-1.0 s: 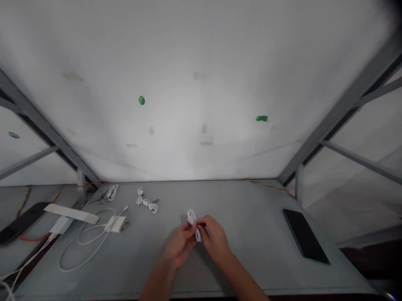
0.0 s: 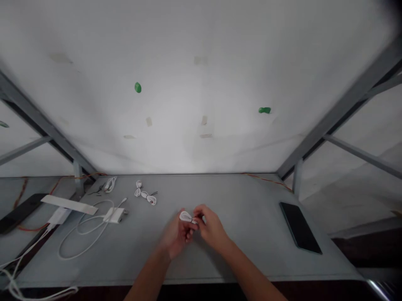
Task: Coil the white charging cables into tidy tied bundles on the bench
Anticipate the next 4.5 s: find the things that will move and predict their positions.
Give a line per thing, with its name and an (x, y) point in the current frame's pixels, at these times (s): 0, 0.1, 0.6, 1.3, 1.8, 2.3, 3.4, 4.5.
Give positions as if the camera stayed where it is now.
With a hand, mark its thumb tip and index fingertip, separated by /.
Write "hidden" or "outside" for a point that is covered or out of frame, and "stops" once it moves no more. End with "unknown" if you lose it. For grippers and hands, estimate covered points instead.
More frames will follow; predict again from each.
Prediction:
white charging cable: (188, 218) (189, 223) (196, 211) (195, 204) stops
black twist tie: (193, 220) (194, 219) (200, 207) (196, 204) stops
left hand: (189, 212)/(196, 226) (193, 214)/(196, 223) (199, 212)/(198, 218) (178, 214)/(179, 202) stops
right hand: (198, 218)/(195, 214) (199, 221)/(193, 218) (196, 207)/(200, 205) (207, 211)/(207, 199) stops

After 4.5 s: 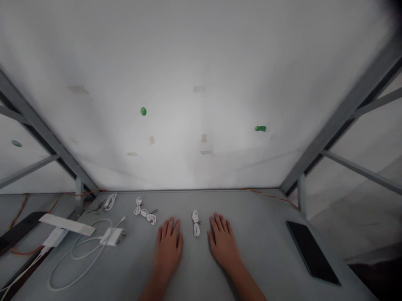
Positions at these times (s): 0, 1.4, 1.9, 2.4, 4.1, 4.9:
white charging cable: (149, 217) (154, 209) (190, 220) (194, 225) (167, 243) (206, 224)
long black twist tie: (153, 212) (159, 212) (199, 224) (201, 228) (232, 248) hidden
left hand: (178, 234)/(179, 221) (159, 214)/(157, 217) (195, 223)/(196, 226) (189, 225)/(186, 214) (176, 232)/(170, 229) (193, 227)/(187, 212)
right hand: (210, 231)/(210, 217) (215, 231)/(211, 221) (201, 224)/(196, 228) (202, 227)/(200, 233) (244, 251)/(243, 258) (211, 221)/(212, 221)

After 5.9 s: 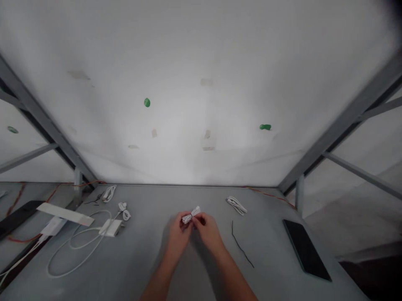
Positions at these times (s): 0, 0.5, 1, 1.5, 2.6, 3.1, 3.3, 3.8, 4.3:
white charging cable: (124, 212) (124, 212) (124, 212) (124, 212) (124, 212) (124, 212) (124, 212) (124, 212) (128, 204)
white charging cable: (191, 215) (190, 217) (188, 221) (191, 241) (193, 243) (168, 225) (170, 227) (193, 224) (225, 201)
black twist tie: (192, 216) (191, 221) (194, 221) (199, 226) (203, 231) (218, 227) (241, 232) (246, 243) (246, 243)
left hand: (193, 220)/(191, 215) (188, 218)/(188, 220) (190, 219)/(183, 215) (203, 247)/(202, 223) (199, 244)/(202, 229) (168, 217)/(170, 222) (168, 220)/(170, 224) (185, 217)/(184, 217) (140, 213)/(143, 211)

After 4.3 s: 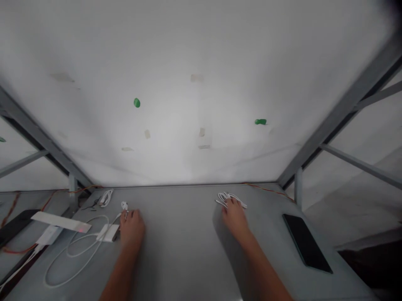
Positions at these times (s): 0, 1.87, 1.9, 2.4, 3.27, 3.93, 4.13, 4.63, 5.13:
white charging cable: (125, 208) (193, 235) (193, 233) (190, 234) (179, 223) (187, 227) (181, 224) (188, 218) (185, 227)
black twist tie: hidden (193, 232) (194, 230) (195, 234) (232, 229) (237, 235) stops
right hand: (225, 208)/(222, 205) (200, 235)/(197, 240) (201, 235)/(197, 240) (199, 239)/(196, 244) (217, 230)/(215, 231) (213, 220)/(216, 224) (251, 208)/(254, 210) (200, 228)/(199, 229) (201, 224)/(201, 223)

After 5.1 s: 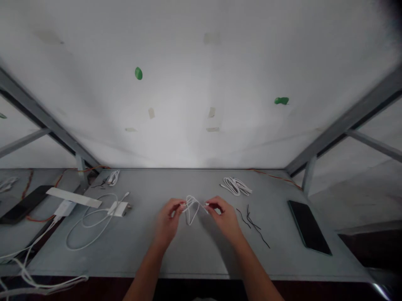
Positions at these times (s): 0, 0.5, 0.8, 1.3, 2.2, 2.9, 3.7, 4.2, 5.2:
white charging cable: (192, 208) (191, 218) (195, 212) (196, 213) (207, 218) (206, 214) (209, 217) (201, 212) (202, 219)
black twist tie: (243, 218) (243, 218) (243, 218) (243, 218) (243, 218) (231, 216) (206, 206) (193, 214) (202, 218)
left hand: (182, 203)/(184, 203) (164, 210)/(164, 209) (193, 208)/(196, 210) (190, 205)/(193, 204) (202, 211)/(207, 215) (200, 211)/(203, 208) (203, 215)/(207, 211) (196, 209)/(199, 209) (198, 220)/(206, 221)
right hand: (207, 205)/(207, 205) (215, 220)/(220, 219) (192, 213)/(199, 211) (198, 217)/(196, 209) unknown

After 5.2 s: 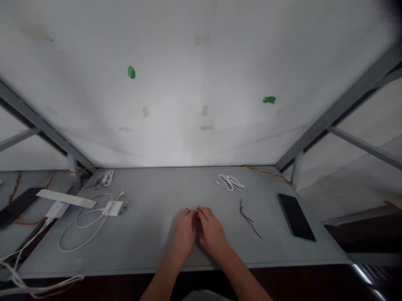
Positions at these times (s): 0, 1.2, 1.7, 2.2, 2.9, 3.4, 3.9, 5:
white charging cable: (197, 214) (195, 211) (197, 208) (194, 204) (188, 213) (185, 212) (192, 204) (189, 201)
black twist tie: (197, 213) (196, 210) (198, 205) (196, 207) (195, 208) (190, 213) (193, 203) (189, 201)
left hand: (193, 216)/(201, 216) (192, 213)/(198, 212) (191, 207)/(195, 206) (196, 207)/(196, 200) (192, 212)/(196, 209) (184, 206)/(192, 221) (193, 201)/(194, 202) (180, 207)/(178, 195)
right hand: (203, 226)/(193, 219) (201, 211)/(196, 212) (202, 207)/(198, 210) (202, 211)/(197, 213) (195, 210)/(195, 211) (194, 212)/(192, 215) (197, 203)/(195, 205) (200, 210)/(199, 195)

